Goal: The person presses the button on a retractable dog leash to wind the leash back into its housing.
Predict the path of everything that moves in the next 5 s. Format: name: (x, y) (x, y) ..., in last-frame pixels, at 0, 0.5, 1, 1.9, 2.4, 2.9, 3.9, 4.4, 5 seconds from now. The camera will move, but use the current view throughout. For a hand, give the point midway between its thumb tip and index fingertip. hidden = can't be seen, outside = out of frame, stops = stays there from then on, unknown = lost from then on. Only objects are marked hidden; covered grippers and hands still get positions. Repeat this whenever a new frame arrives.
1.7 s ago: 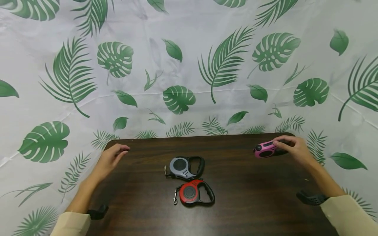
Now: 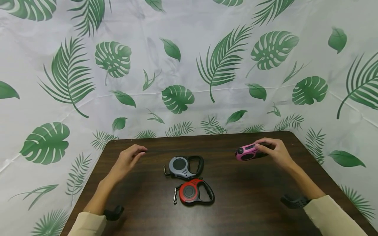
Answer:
pink retractable dog leash: (251, 152) (245, 152) (238, 153) (227, 156) (222, 156) (216, 157) (214, 159) (219, 162) (223, 167)
left hand: (147, 153) (152, 153) (160, 153) (173, 155) (180, 155) (191, 157) (201, 157) (211, 161) (216, 165)
right hand: (257, 145) (251, 146) (245, 146) (234, 150) (227, 151) (220, 154) (218, 155) (222, 157) (228, 162)

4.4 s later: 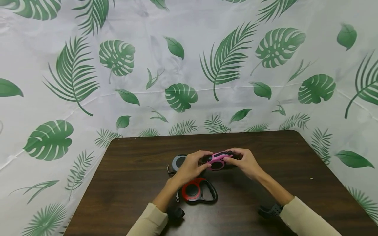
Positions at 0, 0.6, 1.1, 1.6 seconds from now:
pink retractable dog leash: (222, 161) (227, 166) (229, 167) (229, 168)
left hand: (214, 160) (219, 164) (221, 163) (221, 166)
right hand: (226, 156) (231, 161) stops

